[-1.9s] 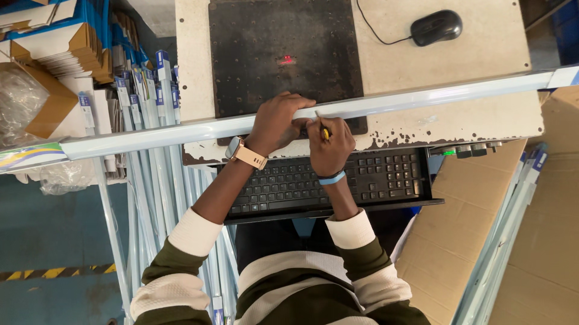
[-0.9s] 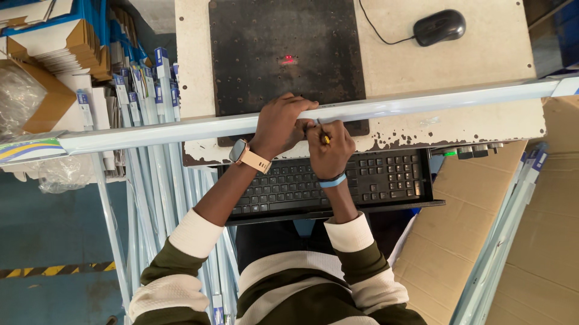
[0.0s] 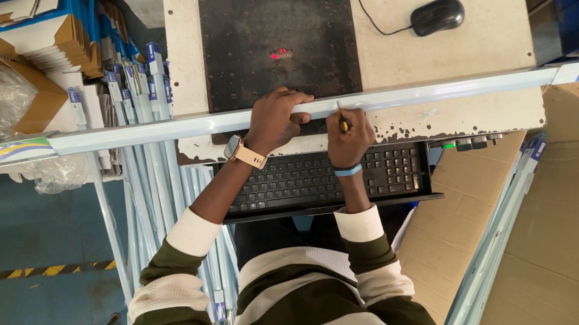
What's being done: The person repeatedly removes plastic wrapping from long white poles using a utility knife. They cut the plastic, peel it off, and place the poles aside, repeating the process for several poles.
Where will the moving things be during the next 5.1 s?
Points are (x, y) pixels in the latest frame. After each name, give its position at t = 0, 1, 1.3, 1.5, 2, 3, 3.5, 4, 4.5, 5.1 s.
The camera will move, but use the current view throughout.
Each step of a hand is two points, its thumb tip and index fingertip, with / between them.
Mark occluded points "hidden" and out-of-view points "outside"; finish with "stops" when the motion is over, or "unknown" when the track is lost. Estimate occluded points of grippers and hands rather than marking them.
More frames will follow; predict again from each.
yellow utility knife: (344, 125) (347, 128) (343, 111) (335, 108) (335, 108) (342, 114) (337, 116) (338, 116) (351, 112) (362, 113)
right hand: (337, 110)/(341, 116) (340, 111)/(343, 116) (330, 109)/(331, 108) (323, 108)/(323, 106) (324, 108)/(322, 105) (331, 115)/(331, 115) (323, 116)/(324, 115) (325, 120)/(325, 115) (339, 115)/(340, 113) (352, 113)/(353, 113)

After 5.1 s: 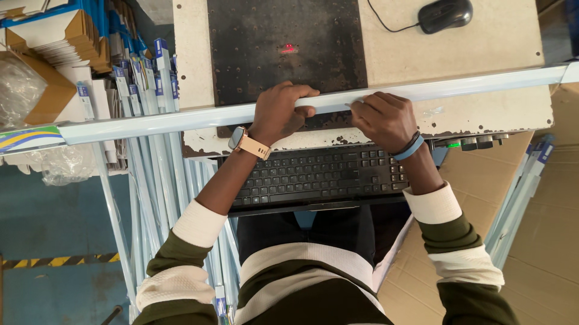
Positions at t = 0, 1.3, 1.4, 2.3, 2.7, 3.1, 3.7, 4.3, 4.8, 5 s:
yellow utility knife: (366, 109) (361, 101) (361, 103) (369, 104) (364, 106) (345, 102) (345, 101) (425, 102) (383, 107) (386, 103)
clear plastic wrap scrap: hidden hidden hidden hidden hidden hidden hidden hidden (339, 93) (319, 90)
left hand: (314, 112)/(317, 94) (326, 95)/(324, 96) (321, 96)/(325, 95) (319, 97)/(327, 94) (324, 92)/(326, 90) (310, 82)/(314, 73) (316, 96)/(311, 89) (314, 93)/(304, 93) (347, 98)/(349, 81) (334, 91)/(334, 81)
right hand: (357, 109)/(358, 110) (347, 93)/(347, 96) (346, 94)/(346, 97) (357, 93)/(354, 94) (365, 86)/(367, 73) (325, 92)/(336, 82) (330, 91)/(334, 93) (410, 97)/(410, 97) (364, 96)/(362, 88) (379, 96)/(383, 76)

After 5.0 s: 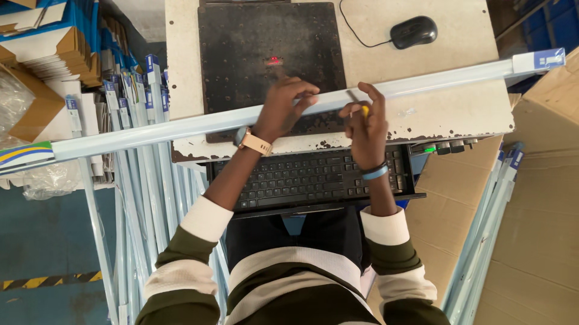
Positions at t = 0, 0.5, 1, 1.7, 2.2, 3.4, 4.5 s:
long white wrapped pole: (285, 108) (286, 108) (286, 109) (275, 111) (257, 68) (258, 60) (258, 61)
yellow utility knife: (364, 109) (339, 115) (330, 113) (379, 119) (380, 125) stops
clear plastic wrap scrap: (303, 99) (298, 106) (279, 120) (226, 100) hidden hidden hidden
left hand: (317, 99)/(317, 91) (314, 109)/(310, 102) (304, 98)/(304, 96) (278, 123)/(275, 104) (253, 81)/(253, 58) (278, 74)/(266, 52) (276, 75)/(266, 52)
right hand: (358, 104)/(360, 85) (332, 109)/(332, 101) (323, 106)/(326, 102) (365, 126)/(369, 118) (298, 75)/(301, 50) (298, 66)/(304, 40) (335, 187)/(348, 169)

